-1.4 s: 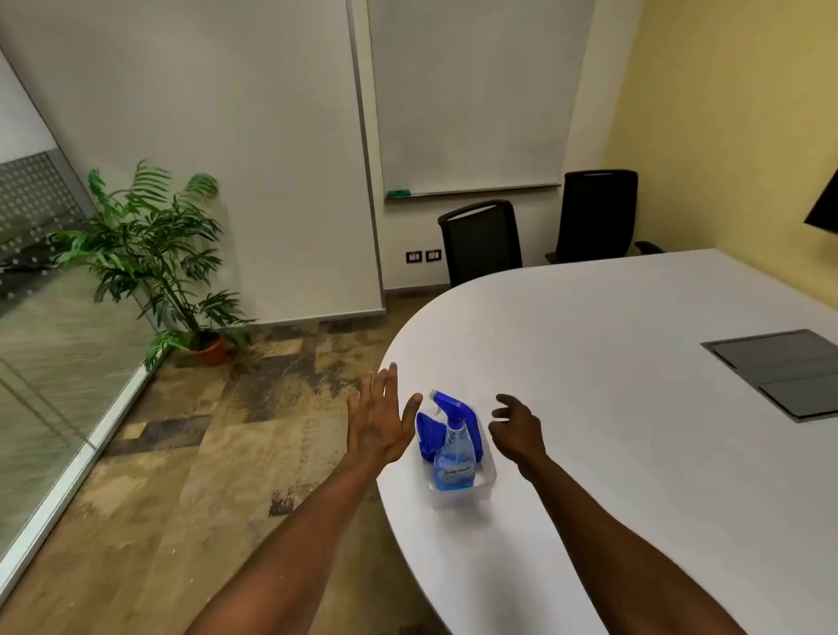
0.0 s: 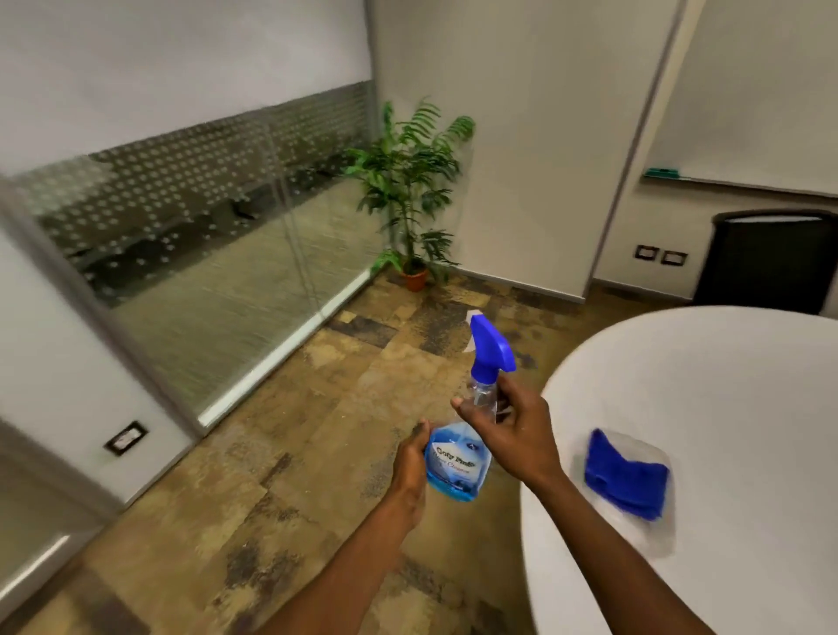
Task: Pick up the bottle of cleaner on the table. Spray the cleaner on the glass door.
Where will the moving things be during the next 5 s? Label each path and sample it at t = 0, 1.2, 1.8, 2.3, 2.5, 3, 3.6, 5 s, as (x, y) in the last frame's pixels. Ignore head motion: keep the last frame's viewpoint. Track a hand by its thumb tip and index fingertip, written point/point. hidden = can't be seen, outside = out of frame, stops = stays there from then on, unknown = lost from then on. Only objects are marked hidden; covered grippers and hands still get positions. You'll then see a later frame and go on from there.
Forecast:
blue glass cleaner spray bottle: (470, 419) outside outside outside outside hidden hidden hidden
left hand: (428, 421)/(459, 439) outside outside outside outside unknown
right hand: (456, 401)/(471, 392) outside outside outside unknown

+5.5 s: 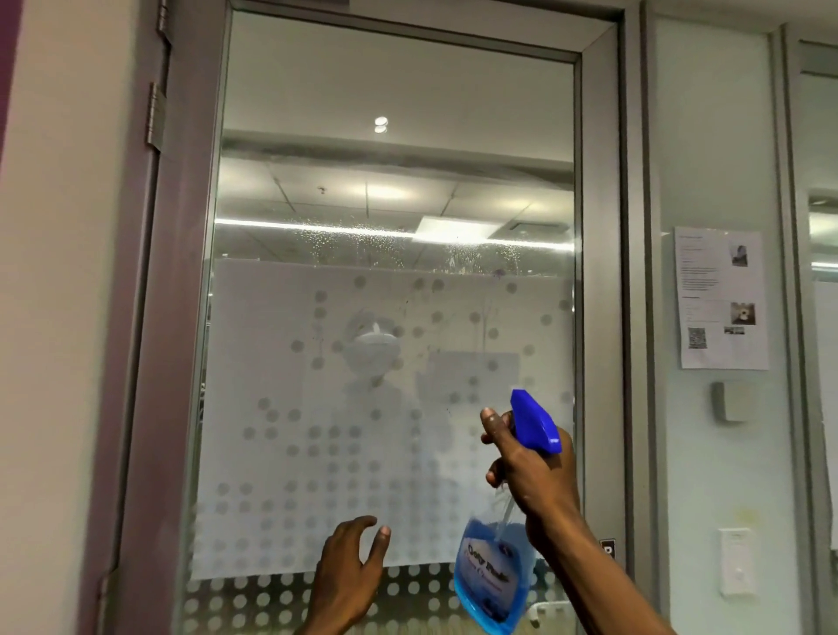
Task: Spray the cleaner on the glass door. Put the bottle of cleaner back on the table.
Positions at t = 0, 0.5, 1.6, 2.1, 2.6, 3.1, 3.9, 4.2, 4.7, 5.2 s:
blue glass cleaner spray bottle: (507, 524) (495, 515) outside outside outside hidden hidden hidden hidden hidden
left hand: (383, 524)/(377, 516) (377, 580)/(374, 580) (398, 634)/(398, 630) outside unknown
right hand: (486, 413)/(493, 433) (483, 404)/(489, 428) (455, 543)/(464, 569) (394, 558)/(401, 581) (439, 630)/outside unknown

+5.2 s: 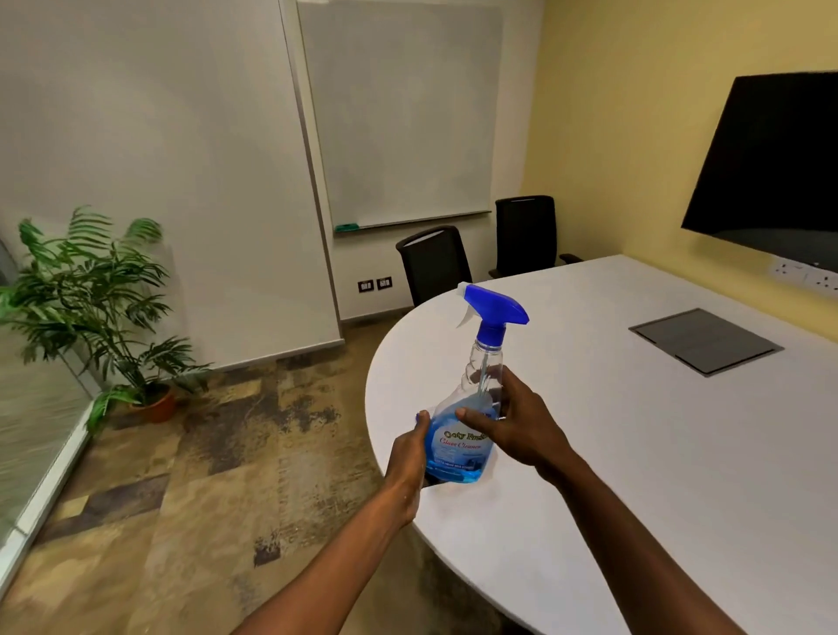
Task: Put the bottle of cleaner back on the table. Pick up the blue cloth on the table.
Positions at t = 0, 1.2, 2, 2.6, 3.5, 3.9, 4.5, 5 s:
blue glass cleaner spray bottle: (471, 397) (520, 430) (520, 426) (520, 426) (520, 426) (520, 426) hidden hidden
blue cloth: (453, 431) (453, 431) (457, 433) (450, 415) (428, 451) (397, 519) outside hidden
left hand: (424, 412)/(454, 432) (456, 424)/(453, 422) (431, 444)/(434, 436) (429, 402)/(441, 396) (412, 400)/(413, 405) (353, 496)/(347, 497) outside unknown
right hand: (459, 407)/(477, 373) (503, 438)/(525, 426) (510, 462)/(524, 463) (450, 418)/(467, 398) (424, 407)/(416, 416) (391, 464)/(370, 471) outside unknown

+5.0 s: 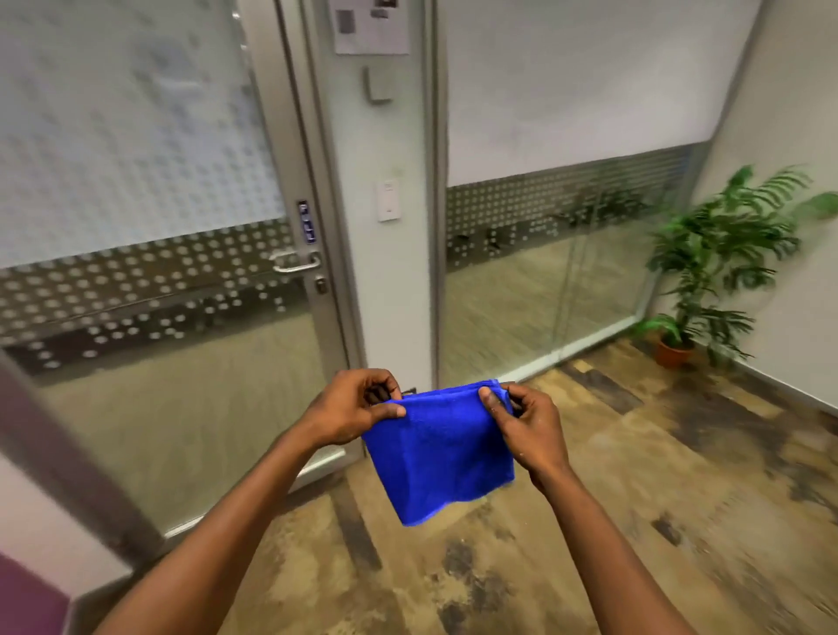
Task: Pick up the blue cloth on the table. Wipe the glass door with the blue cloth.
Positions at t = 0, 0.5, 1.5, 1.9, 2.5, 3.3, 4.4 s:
blue cloth: (441, 448) (283, 385) (251, 303) (239, 282) (252, 305) (171, 234) outside
left hand: (404, 412)/(397, 405) (233, 342)/(244, 341) (216, 304)/(214, 306) (211, 295)/(217, 290) (109, 271)/(107, 240) (101, 261)/(93, 228) outside
right hand: (483, 389)/(485, 409) (322, 324)/(332, 341) (268, 305)/(274, 313) unknown

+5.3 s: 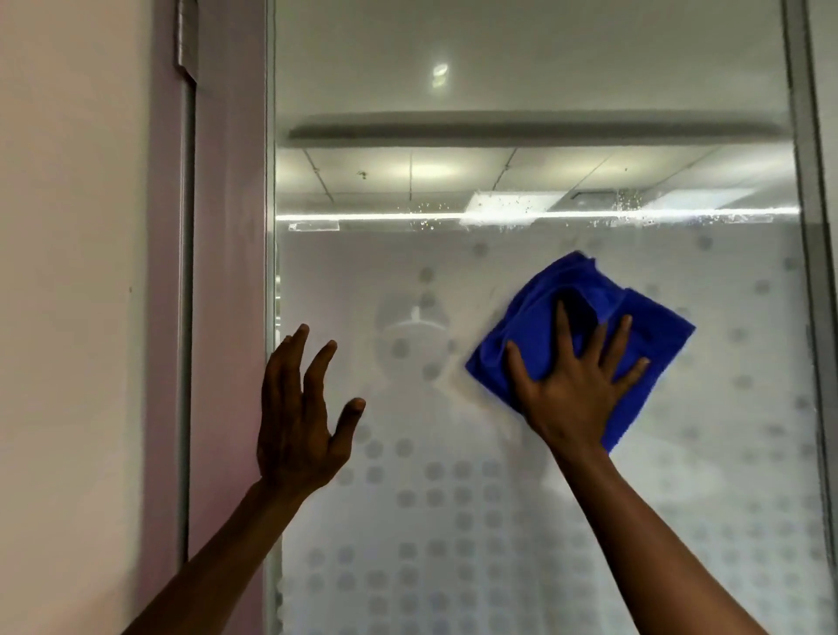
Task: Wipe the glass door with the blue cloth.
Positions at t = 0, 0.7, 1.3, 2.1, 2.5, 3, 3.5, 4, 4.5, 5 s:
blue cloth: (579, 347) (397, 198) (464, 191) (784, 204) (671, 265) (501, 175) (572, 145) (748, 308) (650, 203) (567, 148)
left hand: (357, 391)/(327, 340) (323, 343)/(297, 291) (362, 305)/(335, 260) (494, 256)/(467, 205) (500, 261)/(471, 212) (494, 245)/(464, 197) (409, 231)/(376, 190) (521, 235)/(496, 184) (527, 229)/(501, 183) (415, 272)/(390, 227)
right hand: (508, 347)/(556, 308) (328, 211)/(366, 150) (408, 192)/(448, 146) (726, 185)/(772, 162) (657, 312)/(627, 249) (454, 212)/(457, 149) (525, 177)/(540, 105) (709, 351)/(696, 287) (590, 234)/(607, 172) (505, 178)/(523, 114)

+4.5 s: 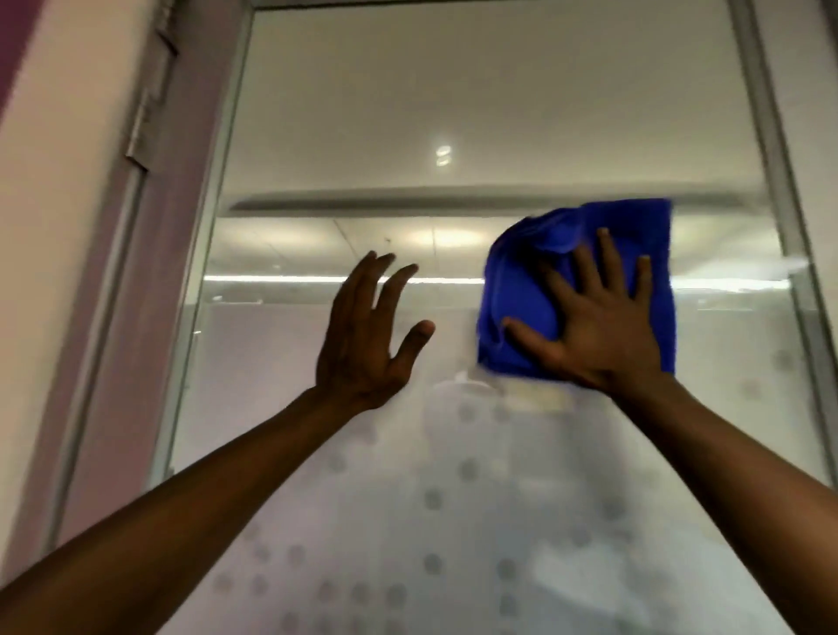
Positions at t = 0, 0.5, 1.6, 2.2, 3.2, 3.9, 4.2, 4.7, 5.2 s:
blue cloth: (579, 291) (482, 231) outside outside (734, 570) (553, 421) (567, 486) (308, 288) outside
left hand: (426, 317)/(409, 266) (289, 360)/(281, 309) (264, 457)/(258, 401) (407, 632)/(405, 558) outside/(403, 562) (407, 631)/(400, 554) (315, 591)/(313, 519) (182, 518)/(192, 456) (71, 581)/(118, 506)
right hand: (510, 322)/(535, 255) (413, 260)/(442, 197) outside outside (643, 548)/(709, 512) (481, 451)/(510, 381) (527, 546)/(504, 462) (263, 328)/(274, 283) outside

